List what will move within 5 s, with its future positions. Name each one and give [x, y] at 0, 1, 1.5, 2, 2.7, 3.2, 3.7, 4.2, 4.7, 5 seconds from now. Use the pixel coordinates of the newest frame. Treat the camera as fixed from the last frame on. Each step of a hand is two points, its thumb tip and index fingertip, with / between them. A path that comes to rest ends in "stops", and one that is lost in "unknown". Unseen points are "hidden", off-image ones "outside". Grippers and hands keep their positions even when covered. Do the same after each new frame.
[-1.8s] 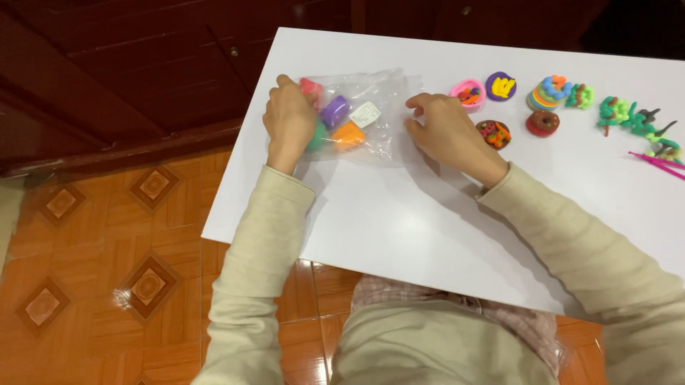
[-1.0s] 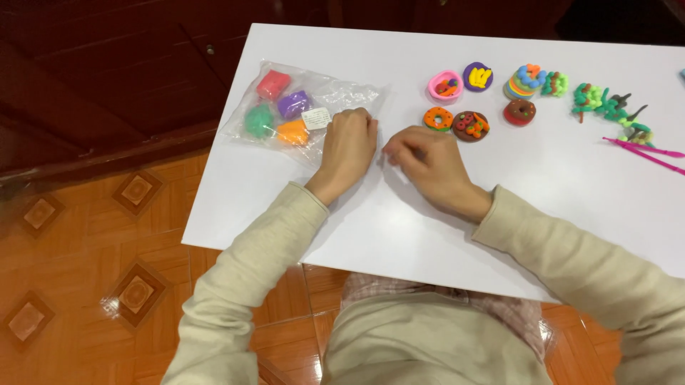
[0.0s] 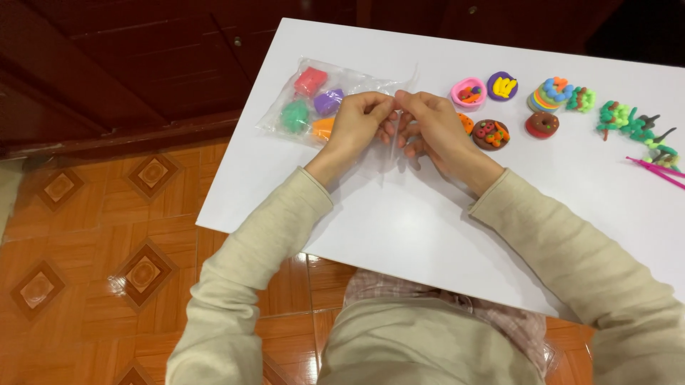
clear plastic bag: [338, 112] [340, 114] [358, 124] [336, 112] [360, 118] [366, 123] [372, 126] [375, 129] [377, 141] [380, 143]
green clay in clear wrapper: [295, 115] [295, 115] [295, 115] [295, 115] [295, 115] [295, 115] [295, 115] [295, 115] [295, 115] [331, 139]
wrapped red clay: [310, 80] [310, 80] [310, 80] [310, 80] [310, 80] [310, 80] [334, 113] [353, 125] [367, 134] hidden
wrapped purple clay: [329, 102] [329, 102] [329, 102] [329, 102] [329, 102] [367, 133] [356, 153] [374, 179] stops
left hand: [394, 102]/[399, 105] [396, 113]/[398, 113] [362, 91]/[364, 90] [381, 96]/[379, 92] [326, 70]/[316, 77] [320, 65]/[314, 92] [330, 66]/[338, 88] [317, 76]/[308, 102] [323, 68]/[317, 100] [326, 65]/[322, 98]
right hand: [397, 93]/[394, 112] [411, 107]/[410, 126] [425, 143]/[442, 150] [387, 153]/[381, 151] [365, 134]/[363, 119] [366, 146]/[373, 118] [355, 167]/[351, 102] [354, 129]/[352, 124] [349, 137]/[344, 100] [332, 151]/[340, 117]

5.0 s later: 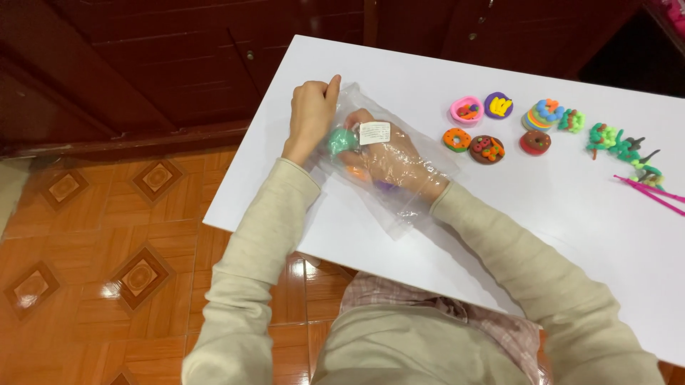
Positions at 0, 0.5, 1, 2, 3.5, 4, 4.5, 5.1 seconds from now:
clear plastic bag: [383, 155] [377, 150] [377, 152] [383, 150] [374, 153] [368, 143] [375, 146] [370, 133]
green clay in clear wrapper: [342, 142] [361, 131] [369, 140] [469, 175] [533, 192] stops
pink sculpting tool: [339, 147] [339, 147] [339, 147] [339, 147] [411, 184] [412, 143] [453, 148] [521, 180]
wrapped red clay: hidden hidden hidden [419, 163] [419, 163] [419, 163] [419, 163] [386, 138]
wrapped purple clay: [385, 185] [385, 185] [385, 185] [385, 185] [385, 185] [385, 185] [385, 185] [382, 133]
wrapped orange clay: [359, 172] [359, 172] [359, 172] [359, 172] [359, 172] [359, 172] [359, 172] [337, 131]
left hand: [336, 81]/[330, 111] [329, 78]/[326, 110] [324, 79]/[323, 110] [318, 81]/[312, 110] [309, 86]/[310, 109] [317, 88]/[313, 107] [352, 80]/[352, 88] [434, 185]/[442, 145]
right hand: [338, 160]/[347, 128] [341, 150]/[348, 122] [359, 145]/[363, 124] [470, 189]/[473, 160] [412, 188]/[411, 185] [390, 149]/[392, 141] [431, 162]/[428, 170] [476, 194]/[478, 194]

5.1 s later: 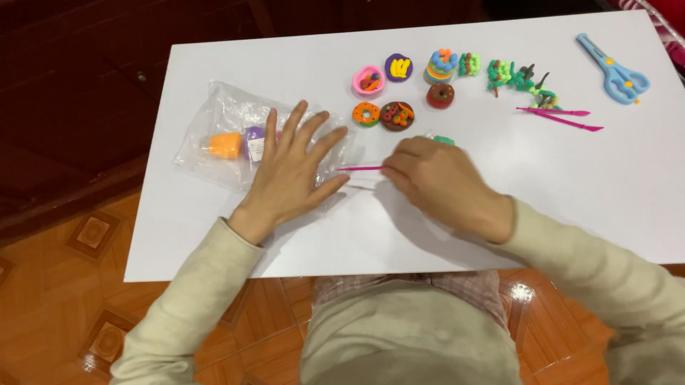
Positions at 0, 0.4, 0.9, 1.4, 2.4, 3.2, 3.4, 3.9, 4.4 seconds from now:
clear plastic bag: [257, 139] [247, 113] [264, 109] stops
green clay in clear wrapper: [442, 142] [442, 142] [436, 153] [414, 160] [417, 158] [417, 155] [417, 158] [408, 162] [387, 153]
piece of green clay: hidden hidden hidden hidden hidden hidden hidden [441, 158] [452, 122]
pink sculpting tool: [372, 168] [541, 129] [560, 138] stops
wrapped red clay: [277, 138] [274, 106] [283, 109] stops
wrapped purple clay: [254, 141] [243, 109] [255, 101] stops
wrapped orange clay: [224, 145] [215, 110] [224, 103] stops
left hand: [342, 172]/[339, 128] [321, 143]/[327, 113] [437, 172]/[441, 134] [421, 180]/[418, 144] [427, 169]/[419, 152] [419, 160]/[410, 144] [421, 164]/[413, 147] [418, 170]/[412, 157] [399, 165]/[405, 136]
right hand: [385, 168]/[389, 166] [549, 137]/[546, 123] [459, 137]/[450, 139] [424, 168]/[419, 145] [427, 152]/[430, 149] [423, 167]/[413, 141] [423, 172]/[419, 151] [429, 170]/[429, 160] [443, 138]/[443, 113]

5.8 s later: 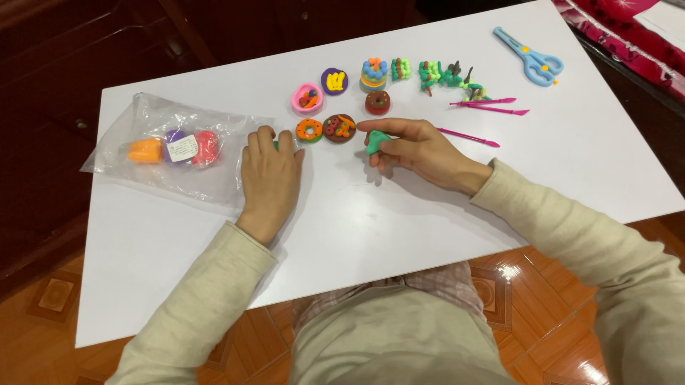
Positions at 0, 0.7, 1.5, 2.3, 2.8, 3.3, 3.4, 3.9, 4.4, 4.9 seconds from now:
green clay in clear wrapper: [276, 144] [260, 144] stops
piece of green clay: [377, 142] [362, 157] [367, 151] [358, 148] [353, 161] [343, 162] [345, 162] [363, 157] [356, 162] [363, 164]
left hand: [298, 153]/[285, 139] [371, 165]/[363, 140] [362, 167]/[360, 158] [365, 161]/[358, 137] [357, 153]/[356, 153] [348, 149]/[346, 144] [351, 147]/[348, 143] [361, 152]/[369, 154] [362, 163]/[359, 165] [353, 148]/[362, 176]
right hand: [382, 147]/[361, 127] [362, 159]/[355, 147] [377, 140]/[372, 135] [360, 161]/[357, 137] [356, 169]/[357, 158] [360, 175]/[355, 167] [358, 181]/[351, 176] [366, 152]/[365, 139] [350, 188]/[346, 142] [361, 172]/[369, 159]

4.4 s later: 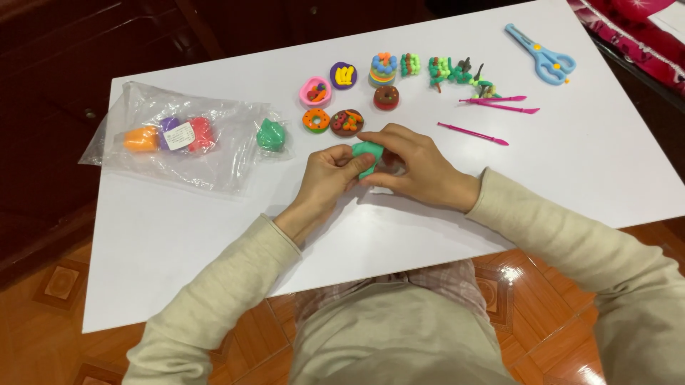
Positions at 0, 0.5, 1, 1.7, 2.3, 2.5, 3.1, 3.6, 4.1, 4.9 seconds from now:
piece of green clay: [367, 156] [374, 158] [375, 165] [387, 159] [373, 160] [375, 152] [377, 165] [383, 148] [361, 143] [397, 115]
left hand: [373, 157]/[369, 160] [365, 142]/[373, 171] [383, 180]/[376, 168] [386, 179]/[384, 188] [371, 163]/[377, 167] [364, 146]/[384, 161] [381, 164]/[375, 191] [380, 166]/[387, 184] [367, 147]/[382, 158] [370, 159]/[383, 167]
right hand: [361, 181]/[359, 135] [372, 166]/[380, 153] [372, 163]/[392, 176] [382, 132]/[388, 139] [369, 165]/[359, 138] [372, 154]/[365, 132] [371, 148]/[372, 147] [379, 118]/[380, 116] [373, 156]/[364, 133] [403, 102]/[389, 103]

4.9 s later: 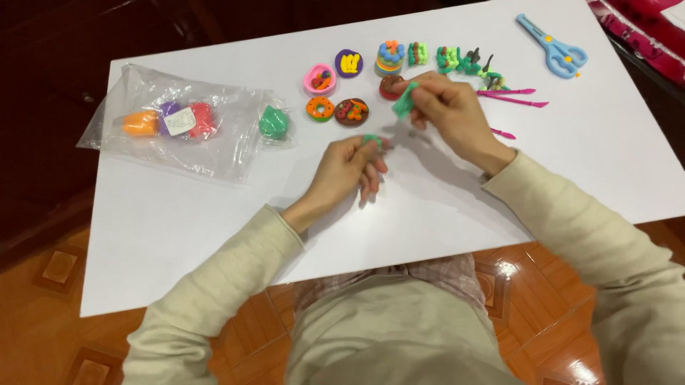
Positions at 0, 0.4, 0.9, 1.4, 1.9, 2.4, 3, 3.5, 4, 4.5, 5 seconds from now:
piece of green clay: [404, 103] [375, 142] [385, 144] [376, 140] [376, 138] [379, 141] [384, 158] [373, 136] [372, 147] [383, 143] hidden
left hand: [375, 147]/[387, 156] [386, 142]/[397, 154] [388, 148]/[389, 170] [367, 148]/[365, 123] [376, 143]/[378, 126] [372, 142]/[374, 144] [380, 158]/[381, 149] [376, 140]/[390, 132] [376, 145]/[383, 140] [375, 139]/[390, 145] [356, 117]/[390, 131]
right hand: [411, 89]/[396, 90] [376, 140]/[373, 128] [381, 130]/[378, 127] [385, 129]/[371, 128] [381, 126]/[374, 114] [370, 154]/[370, 134] [378, 142]/[389, 160] [380, 144]/[377, 130] [366, 164]/[362, 129] [374, 155]/[368, 129] [378, 143]/[363, 120]

